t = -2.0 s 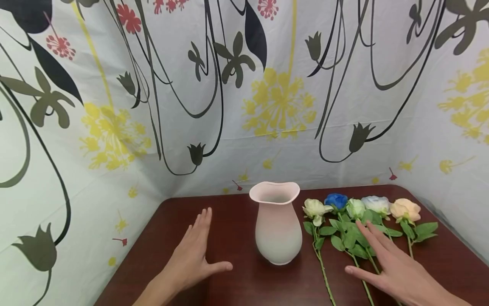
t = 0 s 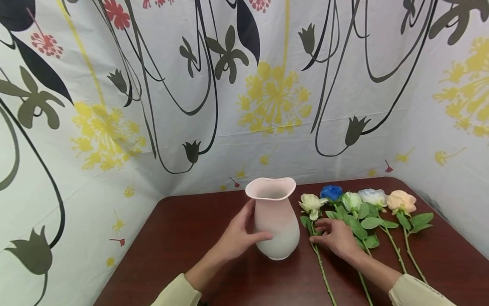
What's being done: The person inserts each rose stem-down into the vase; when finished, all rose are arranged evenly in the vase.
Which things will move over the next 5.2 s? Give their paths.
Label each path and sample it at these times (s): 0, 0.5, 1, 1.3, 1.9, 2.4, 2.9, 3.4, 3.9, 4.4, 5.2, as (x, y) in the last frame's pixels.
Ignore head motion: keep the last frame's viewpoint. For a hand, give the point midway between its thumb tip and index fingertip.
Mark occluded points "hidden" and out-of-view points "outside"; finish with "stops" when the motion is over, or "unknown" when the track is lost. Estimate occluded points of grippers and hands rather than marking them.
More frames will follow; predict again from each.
cream white rose: (311, 205) (309, 205) (297, 206) (297, 204) (293, 204) (296, 204) (296, 202) (300, 189) (302, 172) (318, 155) (366, 122)
right hand: (317, 232) (315, 234) (319, 232) (320, 232) (318, 228) (320, 228) (323, 230) (327, 221) (325, 209) (331, 197) (356, 170)

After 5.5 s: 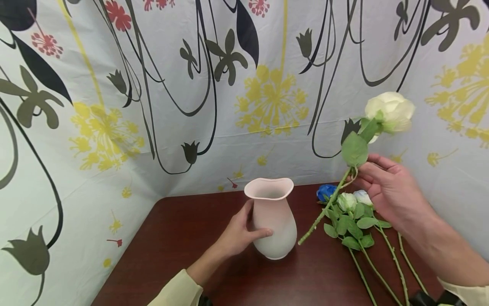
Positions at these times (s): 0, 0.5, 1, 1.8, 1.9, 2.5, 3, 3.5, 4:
cream white rose: (388, 114) (423, 100) (429, 94) (378, 107) (372, 109) (330, 119) (306, 126) (291, 131) (272, 157)
right hand: (361, 159) (368, 138) (361, 134) (329, 147) (325, 148) (302, 161) (293, 169) (288, 172) (281, 177)

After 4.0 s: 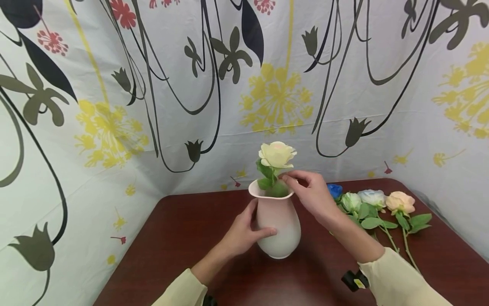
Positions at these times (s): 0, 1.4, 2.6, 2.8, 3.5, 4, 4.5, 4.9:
deep blue rose: (335, 191) (335, 191) (335, 191) (335, 191) (335, 191) (332, 197) (327, 197) (324, 195)
right hand: (285, 176) (337, 182) (349, 205) (348, 206) (342, 208) (341, 211) (339, 211) (336, 209)

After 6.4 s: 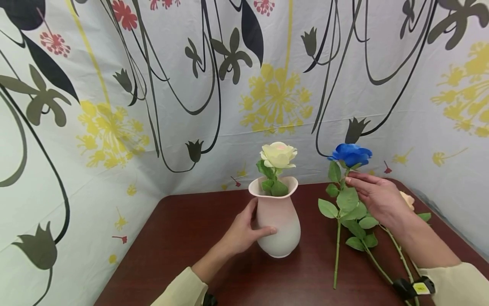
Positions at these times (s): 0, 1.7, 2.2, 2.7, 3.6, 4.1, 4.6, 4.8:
deep blue rose: (351, 156) hidden hidden (470, 76) (394, 110) (369, 121) (350, 130) (339, 136)

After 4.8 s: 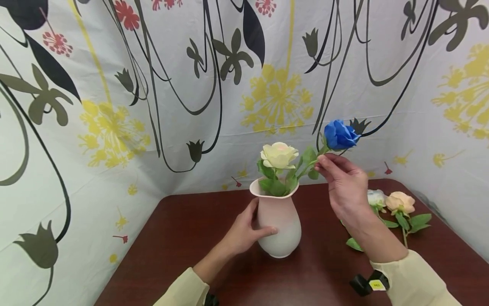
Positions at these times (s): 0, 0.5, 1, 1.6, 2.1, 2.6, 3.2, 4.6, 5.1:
deep blue rose: (340, 136) (310, 147) (301, 144) (279, 144) (265, 147) (264, 147) (268, 146) stops
right hand: (327, 156) (304, 167) (300, 167) (288, 170) (282, 175) (281, 174) (298, 163) (357, 196) (361, 207)

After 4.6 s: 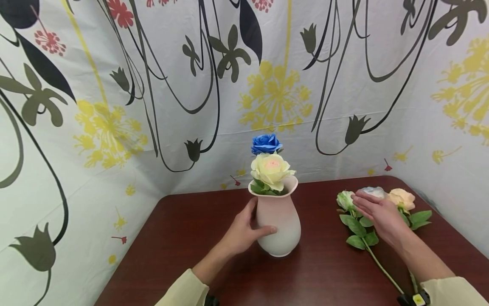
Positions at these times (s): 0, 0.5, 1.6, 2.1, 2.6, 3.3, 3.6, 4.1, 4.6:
pale green rose: (345, 201) (345, 201) (343, 205) (342, 202) (343, 194) (339, 182) (339, 175) (345, 162) (359, 148)
right hand: (357, 194) (361, 205) (353, 220) (352, 219) (353, 212) (349, 201) (348, 194) (353, 184) (360, 174)

